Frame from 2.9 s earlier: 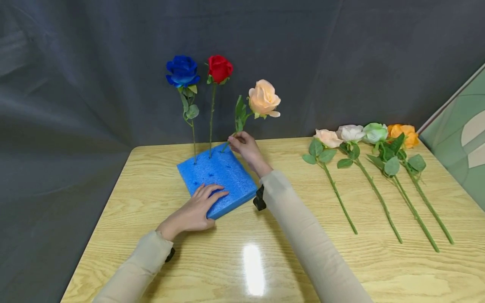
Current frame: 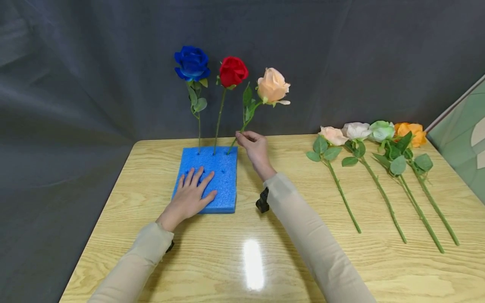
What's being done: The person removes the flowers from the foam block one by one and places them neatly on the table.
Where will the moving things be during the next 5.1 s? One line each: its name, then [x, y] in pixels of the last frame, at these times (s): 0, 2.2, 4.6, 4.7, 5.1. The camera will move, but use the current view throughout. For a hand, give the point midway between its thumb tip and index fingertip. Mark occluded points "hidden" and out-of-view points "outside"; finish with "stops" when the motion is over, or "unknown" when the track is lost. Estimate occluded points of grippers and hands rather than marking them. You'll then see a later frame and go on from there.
peach rose: [255, 109] [304, 127] [315, 162] stops
right hand: [242, 135] [294, 146] [321, 173] stops

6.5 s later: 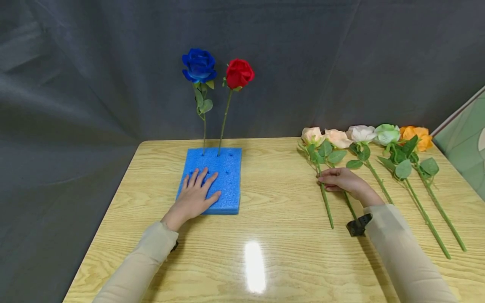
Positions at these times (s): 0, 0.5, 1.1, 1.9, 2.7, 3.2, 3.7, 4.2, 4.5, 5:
right hand: [324, 177] [323, 176] [329, 158] [294, 142] [264, 142] [253, 144] [248, 145] [238, 141] [233, 136] [228, 135]

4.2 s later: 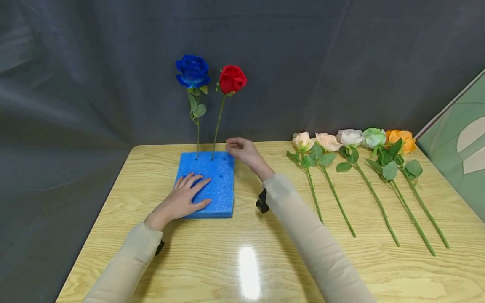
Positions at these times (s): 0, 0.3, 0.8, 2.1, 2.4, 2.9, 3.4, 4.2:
blue foam block: [204, 184] [204, 184] [204, 184] [206, 184] [206, 185] [214, 187] [210, 189] [198, 191]
red rose: [221, 106] [221, 106] [221, 109] [245, 116] [246, 117] [249, 109] [256, 114] [249, 119]
right hand: [231, 145] [227, 140] [222, 139] [230, 141] [232, 141] [239, 139] [241, 141] [233, 145]

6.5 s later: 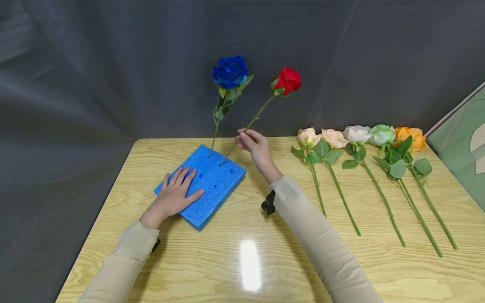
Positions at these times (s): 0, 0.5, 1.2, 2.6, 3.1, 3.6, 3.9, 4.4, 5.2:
red rose: [261, 110] [285, 107] [299, 114] [292, 144] [293, 151] [293, 159] [293, 164] [293, 170] [291, 173]
right hand: [246, 131] [268, 127] [284, 137] [293, 155] [296, 156] [298, 158] [298, 161] [297, 166] [296, 168]

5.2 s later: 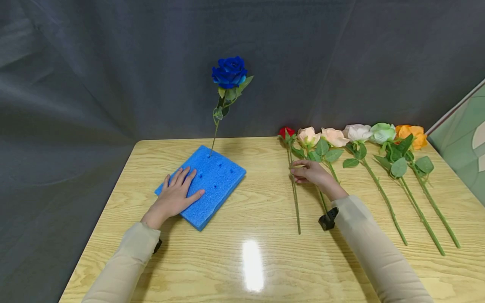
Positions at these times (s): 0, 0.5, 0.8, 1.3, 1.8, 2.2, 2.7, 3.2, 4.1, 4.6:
right hand: [296, 167] [296, 168] [296, 169] [294, 170] [293, 169] [295, 168] [298, 161] [287, 151] [270, 144] [265, 144]

